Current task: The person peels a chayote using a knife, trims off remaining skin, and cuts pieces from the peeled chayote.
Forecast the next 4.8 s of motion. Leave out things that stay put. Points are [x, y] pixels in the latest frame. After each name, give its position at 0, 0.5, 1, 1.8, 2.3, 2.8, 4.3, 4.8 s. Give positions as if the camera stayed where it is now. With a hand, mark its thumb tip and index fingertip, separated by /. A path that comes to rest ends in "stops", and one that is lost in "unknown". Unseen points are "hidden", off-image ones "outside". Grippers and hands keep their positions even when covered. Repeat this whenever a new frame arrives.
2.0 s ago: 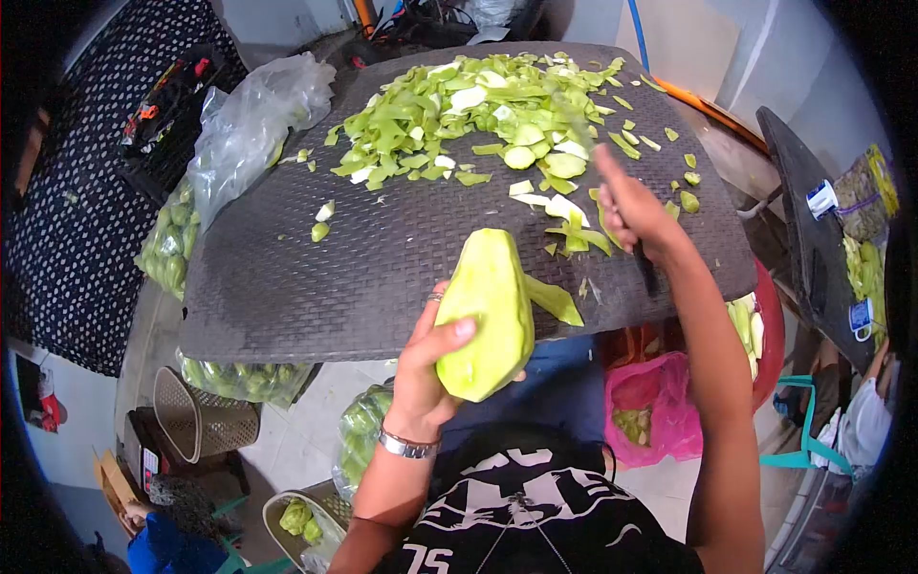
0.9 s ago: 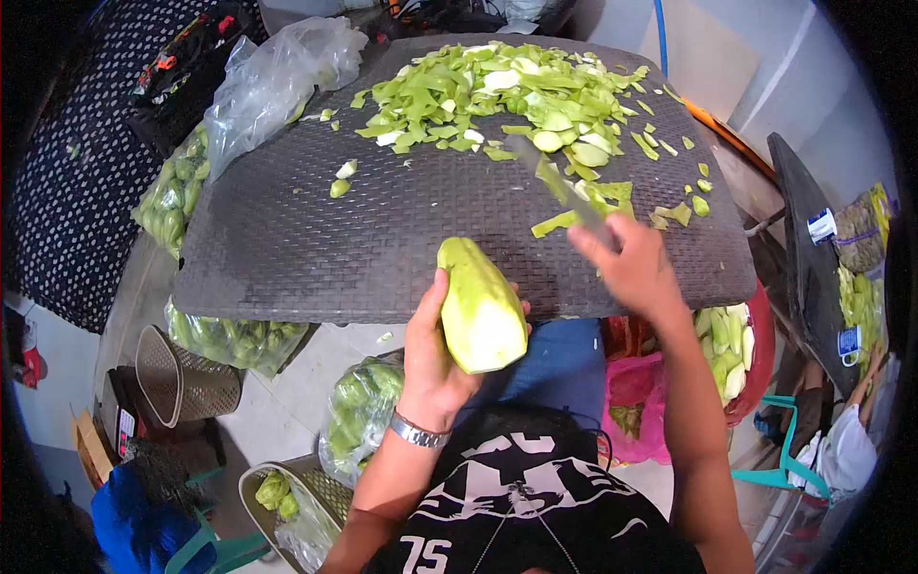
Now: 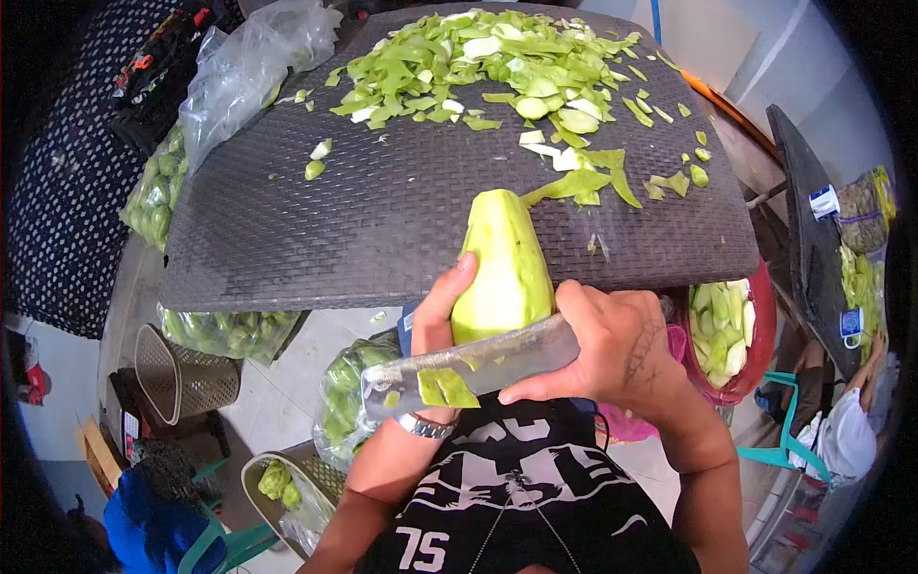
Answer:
pale green chayote: [502, 273] [493, 283] [512, 287] [488, 245] [493, 279] [500, 263] [484, 298] [485, 267]
black-handled kitchen knife: [491, 362] [544, 312] [551, 303] [539, 169] [535, 247] [515, 295] [567, 177] [538, 230]
left hand: [458, 253]/[516, 249] [446, 258]/[506, 252] [449, 264]/[507, 257] [444, 210]/[497, 207] [440, 244]/[484, 232] [460, 239]/[495, 217] [469, 319]/[499, 242] [443, 243]/[496, 237]
right hand: [510, 396]/[575, 329] [552, 354]/[612, 297] [565, 318]/[618, 271] [572, 195]/[594, 259] [549, 294]/[600, 260] [540, 331]/[596, 273] [586, 187]/[624, 203] [560, 269]/[607, 270]

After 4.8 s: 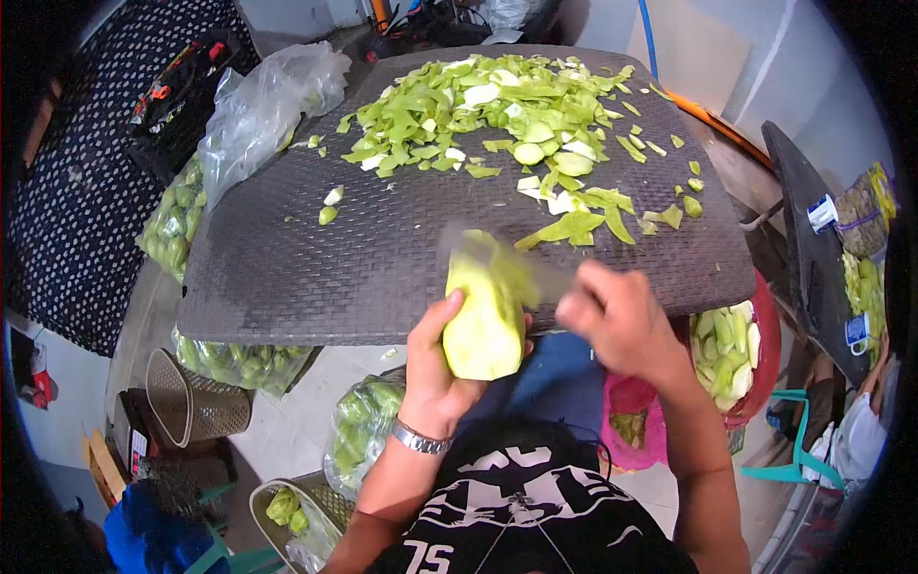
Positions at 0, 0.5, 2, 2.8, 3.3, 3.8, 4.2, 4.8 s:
pale green chayote: [482, 309] [492, 303] [506, 290] [502, 330] [479, 338] [475, 288] [489, 284] [488, 288]
black-handled kitchen knife: [528, 274] [506, 345] [506, 371] [527, 309] [563, 198] [513, 305] [476, 363] [504, 357]
left hand: [444, 288]/[492, 281] [453, 310]/[494, 284] [471, 309]/[501, 274] [470, 340]/[509, 304] [411, 358]/[500, 293] [432, 273]/[477, 265] [452, 276]/[503, 269] [450, 288]/[495, 269]
right hand: [547, 310]/[594, 308] [519, 373]/[572, 323] [525, 397]/[576, 336] [544, 343]/[584, 312] [586, 222]/[613, 251] [532, 344]/[576, 320] [493, 392]/[544, 328] [518, 388]/[562, 331]

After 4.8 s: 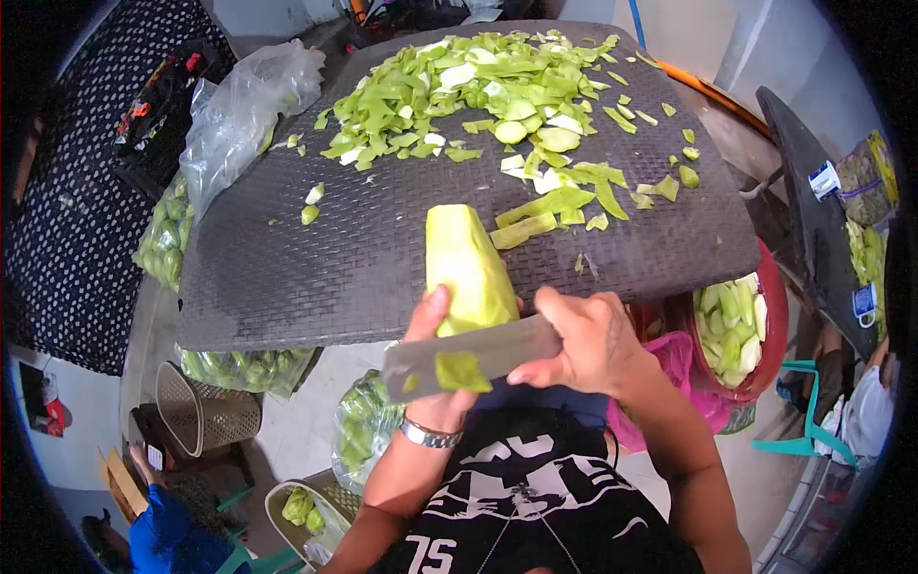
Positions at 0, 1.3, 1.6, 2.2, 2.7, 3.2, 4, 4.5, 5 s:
pale green chayote: [469, 280] [498, 311] [492, 280] [489, 294] [470, 303] [484, 321] [469, 283] stops
black-handled kitchen knife: [491, 352] [514, 298] [488, 343] [499, 332] [502, 290] [531, 229] [466, 364] [500, 363] [522, 316]
left hand: [426, 284]/[477, 258] [444, 302]/[504, 277] [429, 281]/[495, 255] [420, 298]/[481, 270] [399, 317]/[477, 263] [411, 293]/[499, 265] [437, 262]/[489, 256] [428, 275]/[493, 251] [421, 280]/[483, 252]
right hand: [507, 384]/[552, 319] [528, 330]/[573, 290] [514, 374]/[558, 313] [524, 358]/[564, 294] [521, 327]/[571, 273] [546, 250]/[587, 240] [483, 400]/[533, 326] [517, 390]/[564, 321] [536, 349]/[579, 296]

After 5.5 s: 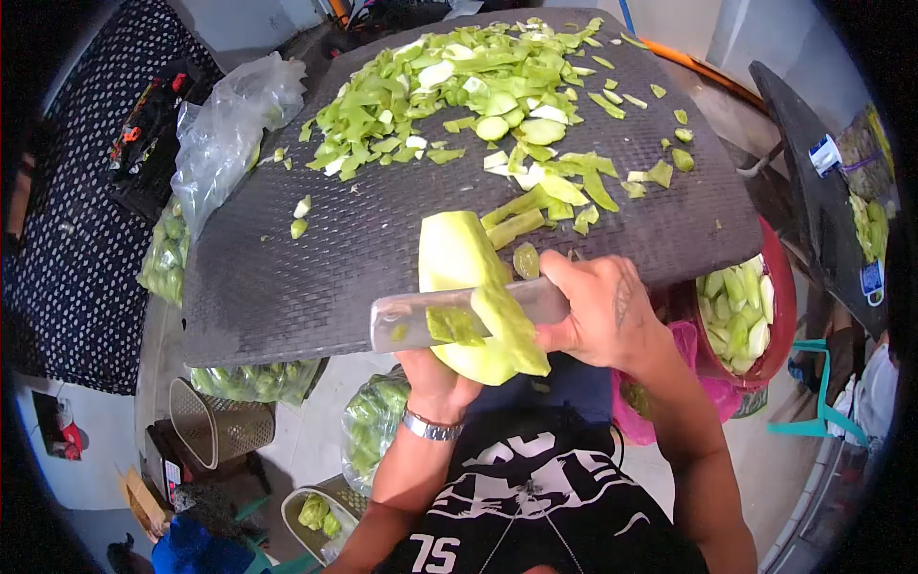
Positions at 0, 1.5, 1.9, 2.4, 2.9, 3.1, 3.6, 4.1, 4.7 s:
pale green chayote: [465, 294] [453, 280] [458, 277] [464, 274] [465, 292] [460, 294] [462, 306] [445, 292] [448, 289]
black-handled kitchen knife: [488, 311] [455, 360] [471, 336] [466, 348] [489, 321] [494, 300] [489, 295] [542, 157] [487, 318]
left hand: [395, 303]/[455, 260] [409, 267]/[466, 247] [405, 270]/[466, 245] [413, 265]/[456, 245] [414, 286]/[458, 261] [404, 288]/[454, 259] [394, 303]/[463, 266] [385, 268]/[444, 244] [403, 291]/[444, 260]
right hand: [511, 341]/[560, 286] [474, 392]/[530, 327] [493, 365]/[547, 311] [487, 376]/[544, 320] [508, 354]/[554, 295] [512, 339]/[559, 286] [510, 323]/[562, 276] [565, 186]/[607, 215] [506, 356]/[561, 304]

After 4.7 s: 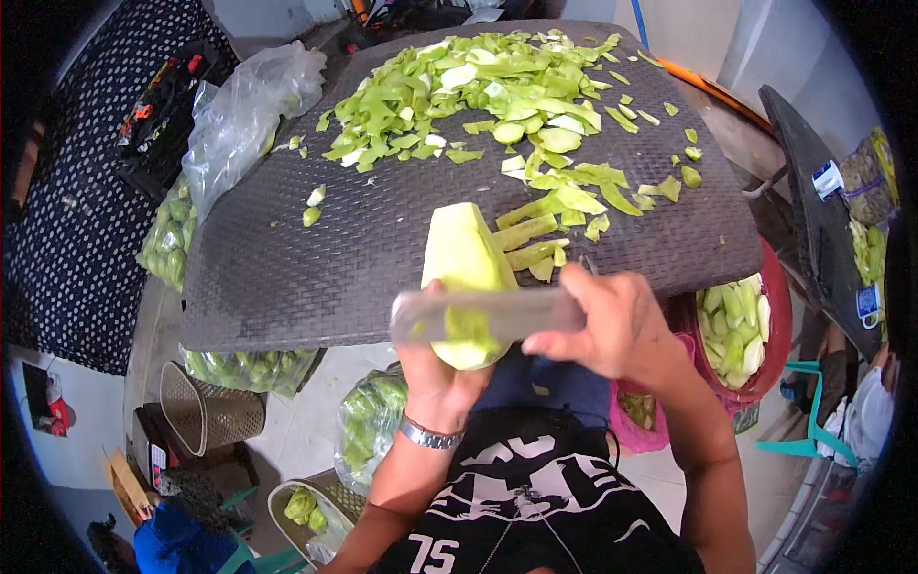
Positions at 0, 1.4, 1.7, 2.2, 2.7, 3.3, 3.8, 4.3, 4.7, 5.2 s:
pale green chayote: [468, 283] [468, 276] [447, 292] [470, 296] [459, 305] [439, 318] [379, 310] [382, 146] [411, 132] [405, 142]
black-handled kitchen knife: [505, 313] [471, 359] [560, 245] [496, 337] [482, 320] [648, 142] [689, 153] [707, 200] stops
left hand: [424, 281]/[464, 254] [411, 267]/[462, 250] [392, 274]/[448, 252] [397, 286]/[470, 264] [398, 292]/[468, 272] [377, 307]/[454, 275] [328, 307]/[382, 267] [346, 131]/[386, 114] [383, 119]/[414, 109] [383, 127]/[409, 114]
right hand: [523, 350]/[576, 303] [492, 388]/[550, 333] [563, 287]/[612, 282] [520, 362]/[570, 309] [508, 349]/[564, 311] [658, 195]/[668, 218] [695, 162]/[725, 182] [680, 232]/[685, 220] [540, 362]/[563, 329] [538, 394]/[538, 385]

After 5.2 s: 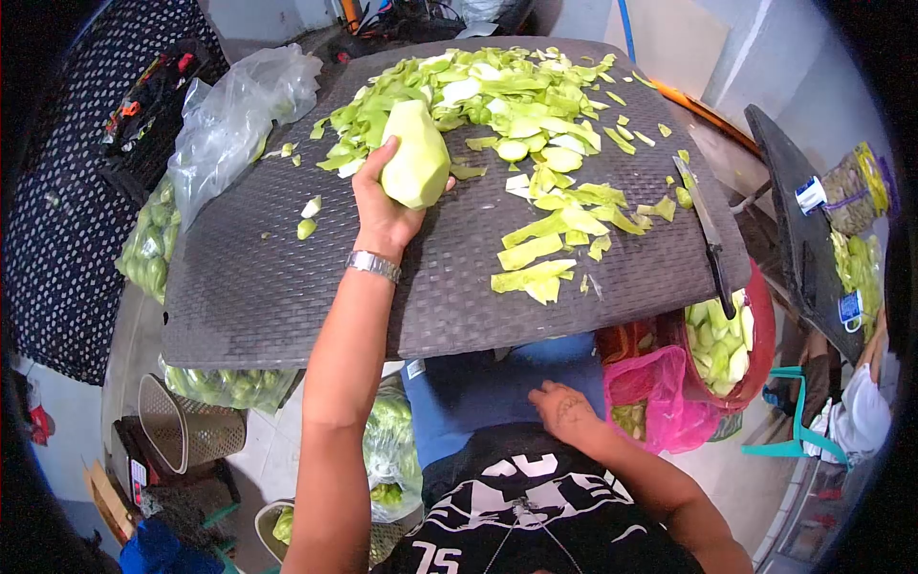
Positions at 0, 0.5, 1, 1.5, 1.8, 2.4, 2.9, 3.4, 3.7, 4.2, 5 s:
pale green chayote: [415, 155] [417, 155] [409, 155] [418, 154] [418, 154] [456, 169] [458, 168] [454, 167] [455, 165] [454, 165] [433, 158]
bunch of green peel strips: [564, 225] [564, 225] [585, 186] [567, 164] [504, 165] [522, 160] stops
left hand: [394, 139]/[418, 126] [393, 138]/[417, 127] [386, 137]/[409, 129] [395, 136]/[419, 127] [398, 135]/[422, 127] [457, 162]/[463, 148] [460, 159]/[463, 148] [455, 153]/[460, 146] [453, 152]/[460, 149] [450, 148]/[461, 151] [407, 137]/[440, 134]
right hand: [536, 410]/[536, 401] [531, 336]/[535, 282] [569, 135]/[586, 108] [544, 187]/[596, 168] [500, 140]/[521, 142] [472, 216]/[453, 208] [226, 472]/[170, 422] [492, 286]/[495, 243] [386, 372]/[372, 326] [302, 443]/[272, 407] [429, 315]/[435, 292]

